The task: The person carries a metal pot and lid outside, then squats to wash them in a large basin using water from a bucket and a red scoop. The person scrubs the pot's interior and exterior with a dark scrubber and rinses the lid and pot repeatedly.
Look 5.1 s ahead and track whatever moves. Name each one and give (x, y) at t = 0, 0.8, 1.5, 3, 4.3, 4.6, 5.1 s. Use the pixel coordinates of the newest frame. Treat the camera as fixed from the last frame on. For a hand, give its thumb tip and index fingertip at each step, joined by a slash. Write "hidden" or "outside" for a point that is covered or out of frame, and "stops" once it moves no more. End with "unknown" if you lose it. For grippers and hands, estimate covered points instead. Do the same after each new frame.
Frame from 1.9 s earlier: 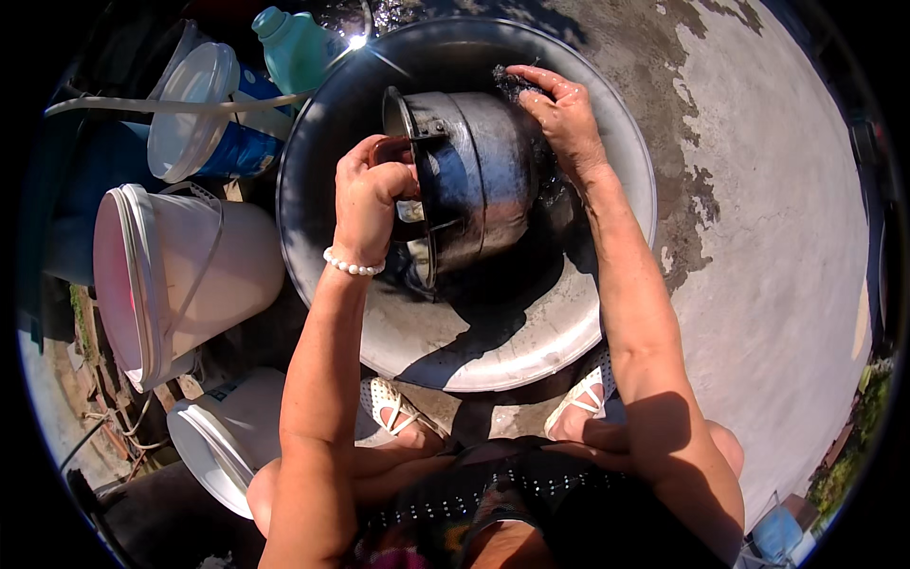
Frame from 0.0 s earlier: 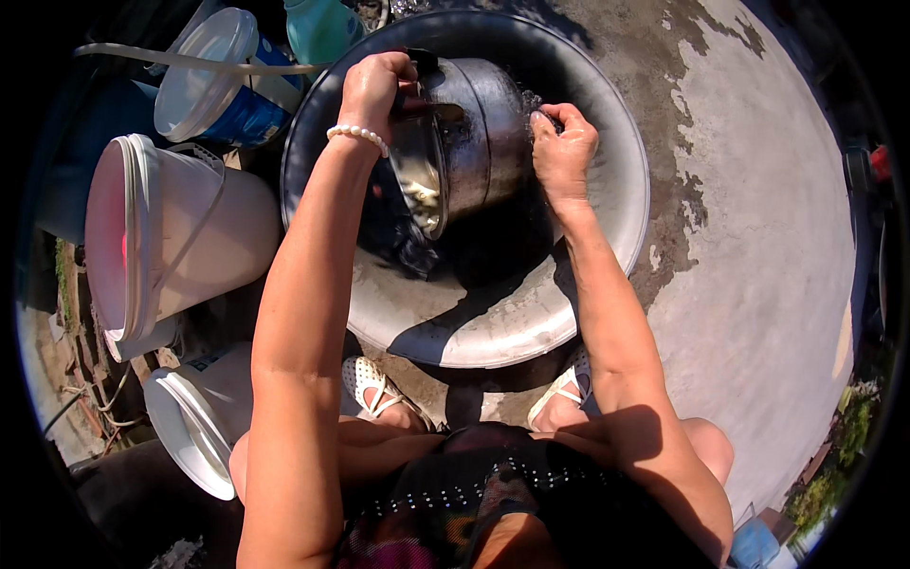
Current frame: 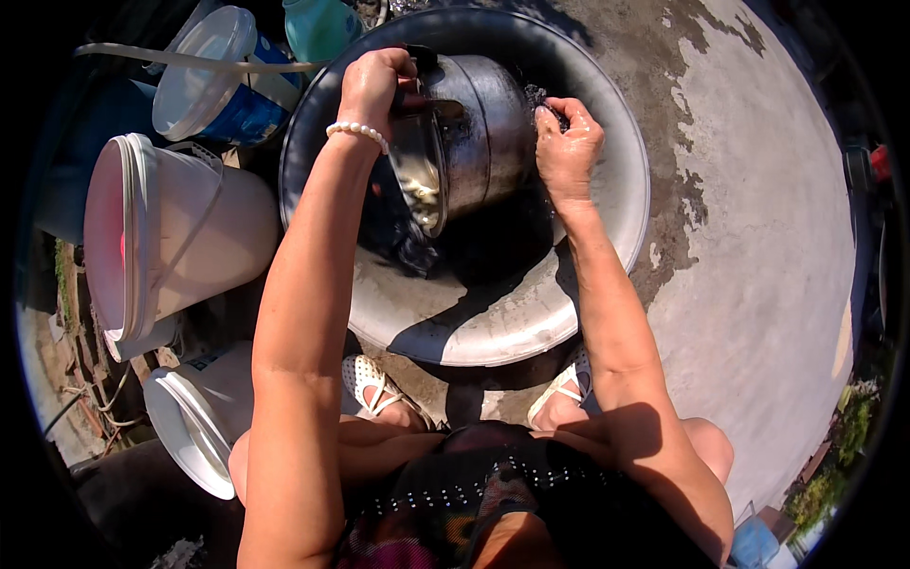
metal pot with handles: (466, 137) (450, 141) (454, 137) (464, 125) (461, 123) (449, 127) (477, 136)
dark steel wool scrubber: (539, 102) (441, 104) (450, 106) hidden (531, 94) (535, 147) (513, 142)
left hand: (409, 61)/(403, 67) (414, 73)/(411, 79) (408, 75)/(413, 81) (405, 43)/(403, 50) (381, 51)/(380, 52) (364, 66)/(372, 44) (438, 128)/(451, 92)
right hand: (541, 110)/(546, 106) (459, 120)/(457, 106) (464, 109)/(466, 105) (522, 163)/(526, 161) (537, 97)/(537, 92) (529, 161)/(536, 145) (515, 167)/(519, 133)

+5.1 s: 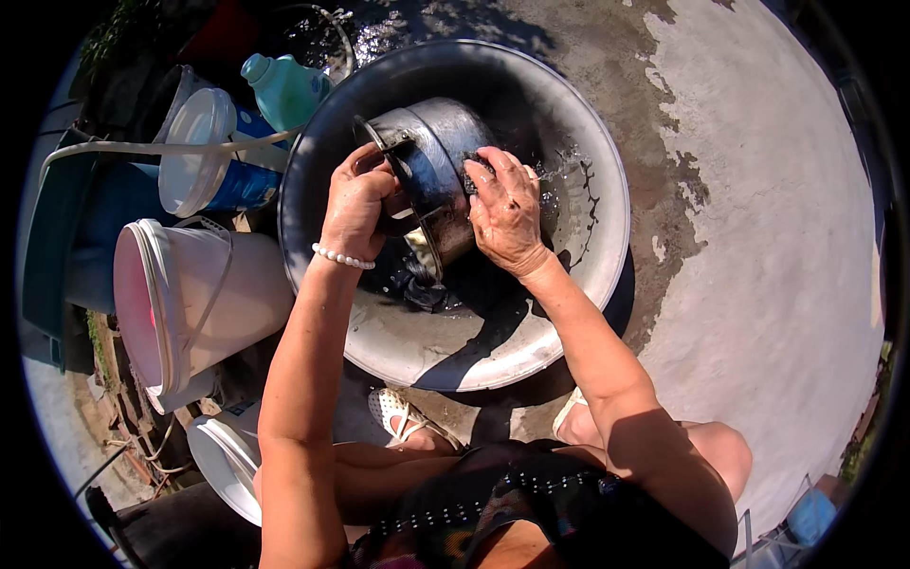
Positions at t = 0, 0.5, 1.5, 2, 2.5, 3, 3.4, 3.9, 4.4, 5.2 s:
metal pot with handles: (434, 178) (439, 187) (422, 186) (422, 198) (415, 219) (448, 184) (436, 201) (438, 202) (427, 218) (446, 196)
dark steel wool scrubber: (473, 174) hidden hidden (450, 116) (503, 171) (480, 150) (457, 131) (422, 103) (407, 134) hidden
left hand: (394, 180)/(402, 141) (373, 224)/(379, 168) (345, 257)/(364, 223) (355, 287)/(365, 227) (363, 243)/(369, 212) (371, 192)/(387, 199) (364, 201)/(382, 223) (364, 204)/(374, 235) (355, 210)/(360, 204) (362, 201)/(375, 230)
right hand: (483, 197)/(476, 164) (470, 223)/(465, 194) (396, 214)/(389, 176) (443, 118)/(446, 116) (497, 171)/(501, 164) (393, 198)/(393, 148) (401, 148)/(400, 110) (431, 113)/(424, 100) (415, 142)/(408, 136) (398, 221)/(384, 208)

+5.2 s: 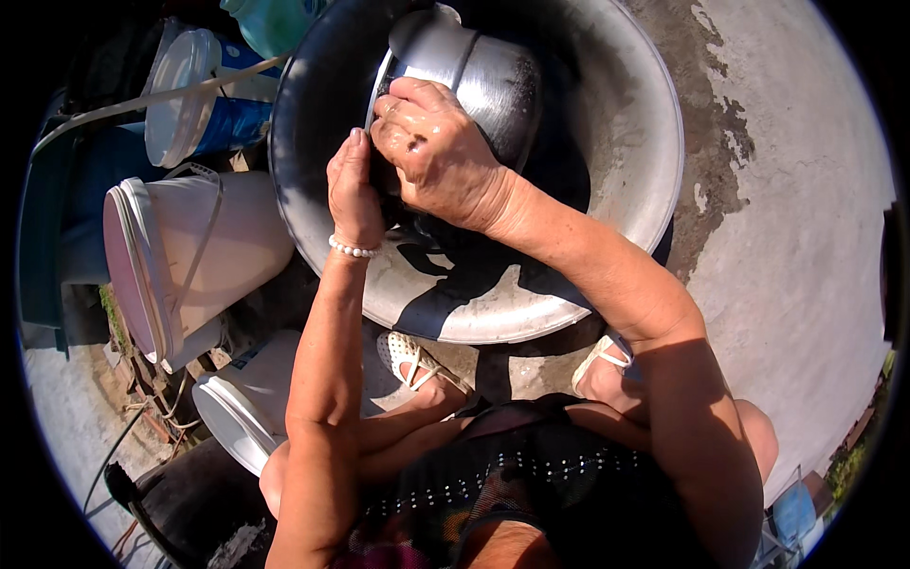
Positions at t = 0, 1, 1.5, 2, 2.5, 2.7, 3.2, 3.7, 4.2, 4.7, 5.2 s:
metal pot with handles: (459, 114) (436, 132) (447, 128) (431, 111) (419, 105) (427, 110) (428, 102) (418, 118) (420, 111) (415, 113) (410, 116)
dark steel wool scrubber: hidden (454, 95) (536, 56) (528, 90) (507, 62) (496, 48) (457, 5) (440, 9) (420, 14) (459, 14) (450, 11)
left hand: (355, 123)/(373, 156) (342, 163)/(367, 177) (385, 167)/(398, 165) (375, 147)/(373, 123) (349, 110)/(359, 136) (361, 116)/(361, 147) (368, 104)/(370, 130) (369, 99)/(375, 120) (378, 91)/(382, 115) stops
right hand: (398, 143)/(379, 129) (454, 113)/(459, 87) (537, 55)/(538, 64) (522, 100)/(529, 84) (427, 85)/(427, 49) (458, 46)/(467, 39) outside/(462, 10) (403, 4)/outside outside outside outside

